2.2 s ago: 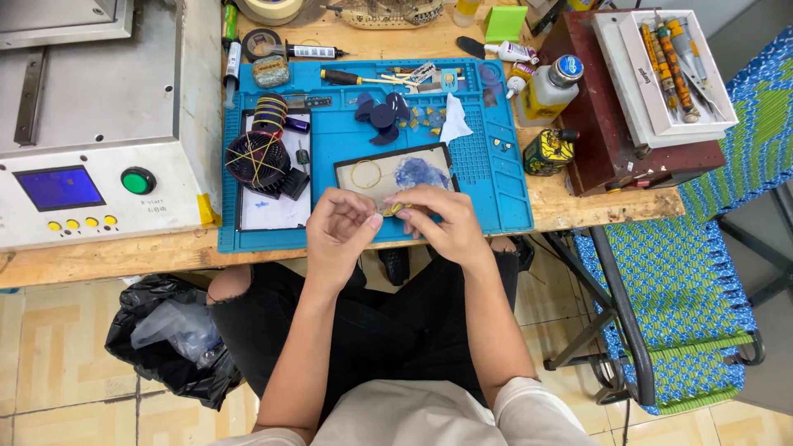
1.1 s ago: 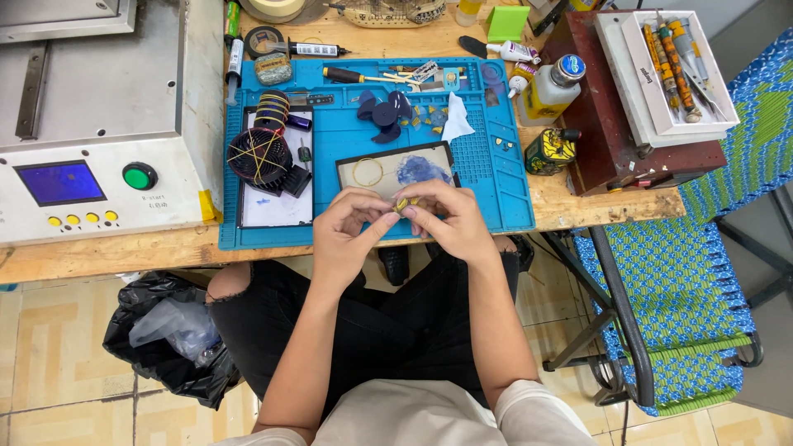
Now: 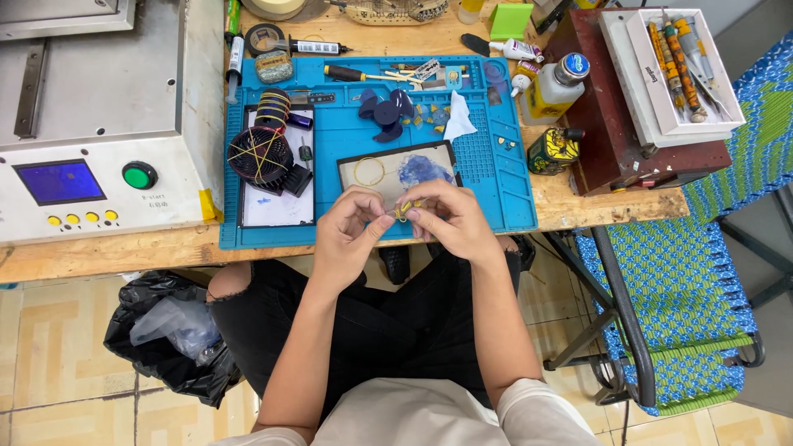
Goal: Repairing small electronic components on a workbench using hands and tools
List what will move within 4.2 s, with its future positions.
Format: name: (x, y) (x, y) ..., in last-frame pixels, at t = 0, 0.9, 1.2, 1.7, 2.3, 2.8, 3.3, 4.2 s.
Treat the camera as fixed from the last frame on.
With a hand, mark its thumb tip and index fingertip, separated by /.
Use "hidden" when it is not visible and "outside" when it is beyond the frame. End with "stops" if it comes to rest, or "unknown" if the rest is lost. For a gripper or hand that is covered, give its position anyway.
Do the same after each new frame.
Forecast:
left hand: (392, 212)/(382, 217) (388, 212)/(379, 197) (403, 217)/(395, 200) (402, 218)/(393, 202) (406, 219)/(393, 193) (407, 222)/(393, 194) (391, 209)/(389, 198) (391, 210)/(389, 201)

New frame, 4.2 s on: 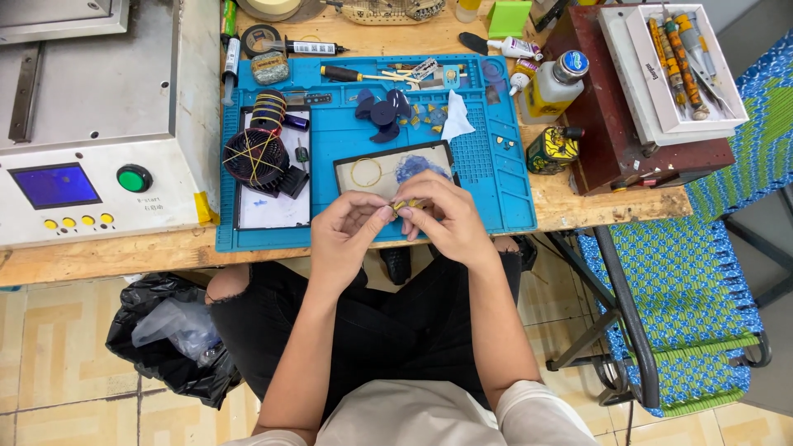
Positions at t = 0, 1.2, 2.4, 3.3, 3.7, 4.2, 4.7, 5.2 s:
left hand: (386, 210)/(384, 201) (387, 220)/(378, 212) (384, 208)/(384, 199) (391, 218)/(384, 207) (390, 226)/(378, 218) (391, 229)/(377, 224) (387, 216)/(384, 202) (390, 214)/(387, 202)

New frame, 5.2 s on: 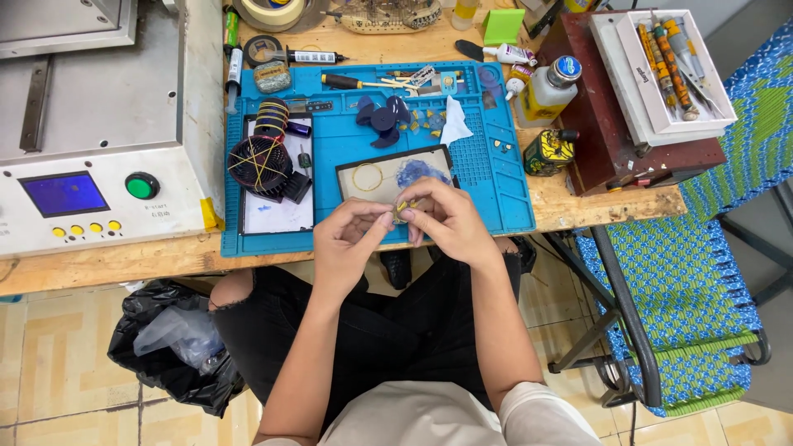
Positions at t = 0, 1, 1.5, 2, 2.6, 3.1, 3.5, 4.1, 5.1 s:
left hand: (392, 218)/(389, 207) (390, 216)/(386, 207) (395, 216)/(387, 194) (397, 218)/(383, 192) (384, 214)/(375, 191) (382, 212)/(380, 193) (401, 223)/(381, 186) (389, 214)/(381, 193) (371, 209)/(360, 193)

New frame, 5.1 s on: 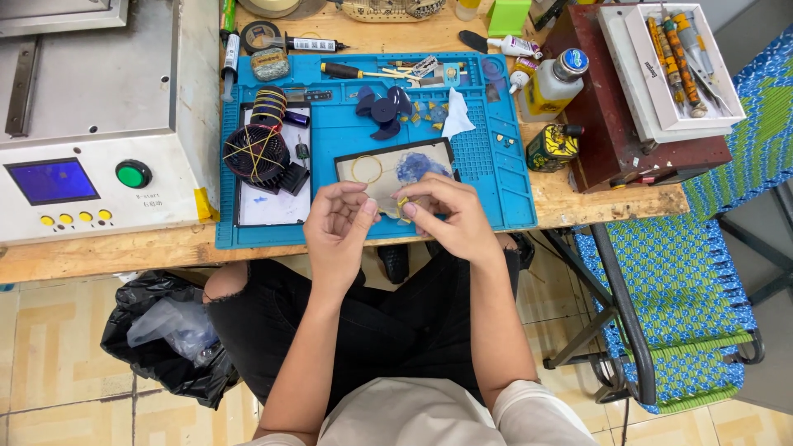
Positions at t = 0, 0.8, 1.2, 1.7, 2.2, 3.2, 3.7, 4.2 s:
small clear piece with yellow components: (404, 203) (415, 188) (414, 191) (424, 189) (424, 190) (419, 93) (421, 93) (421, 85)
left hand: (371, 201)/(360, 185) (358, 197)/(340, 186) (398, 208)/(396, 192) (370, 198)/(370, 194) (402, 226)/(398, 219) (407, 155)/(408, 150) (411, 147)/(413, 146) (400, 137)/(406, 138)
right hand: (406, 204)/(396, 194) (420, 188)/(411, 177) (428, 182)/(418, 171) (415, 189)/(408, 179) (416, 186)/(409, 175) (409, 94)/(398, 87) (415, 94)/(403, 89) (427, 72)/(416, 66)

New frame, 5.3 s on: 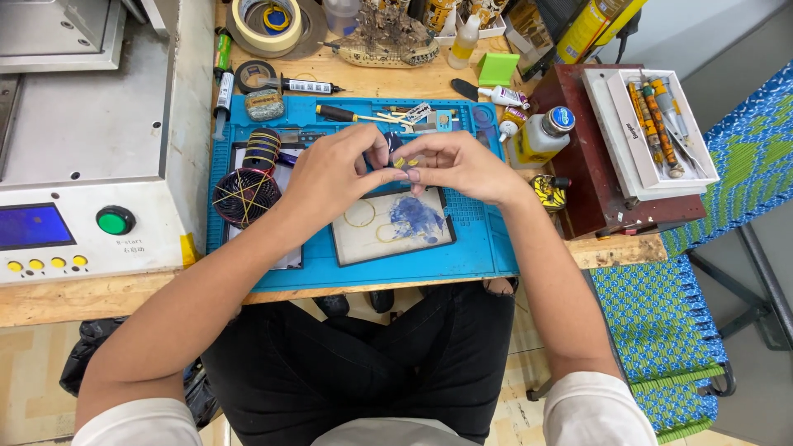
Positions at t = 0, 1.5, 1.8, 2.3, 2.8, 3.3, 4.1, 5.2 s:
small clear piece with yellow components: (405, 164) (408, 164) (407, 164) (403, 160) (407, 162) (404, 162) (414, 146) (407, 153)
left hand: (397, 176)/(381, 163) (389, 168)/(389, 163) (391, 168)/(389, 164) (390, 164)/(385, 161) (388, 159)/(383, 155) (386, 156)/(380, 154) (392, 159)/(389, 144) (393, 166)/(395, 159)
right hand: (413, 175)/(397, 155) (405, 176)/(392, 157) (405, 176)/(393, 158) (405, 168)/(392, 152) (412, 162)/(399, 155) (404, 172)/(396, 163) (414, 150)/(409, 134) (406, 159)/(405, 150)

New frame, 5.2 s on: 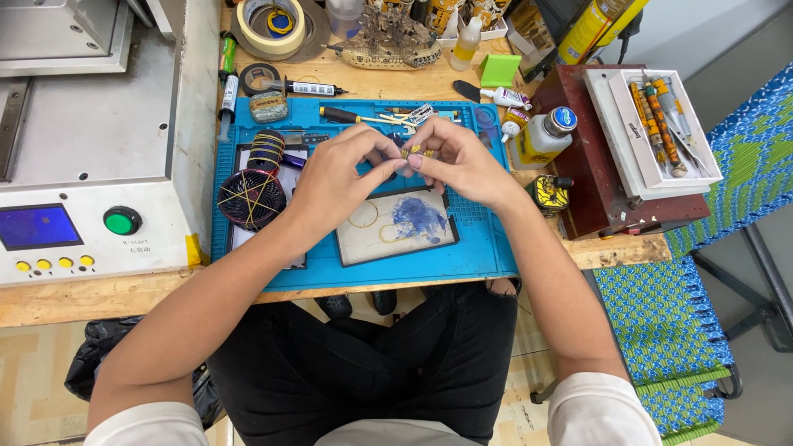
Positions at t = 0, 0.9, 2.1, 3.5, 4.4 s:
left hand: (396, 165)/(398, 159) (395, 158)/(393, 154) (390, 147)/(395, 146) (392, 148)/(396, 146) (394, 144)/(396, 137)

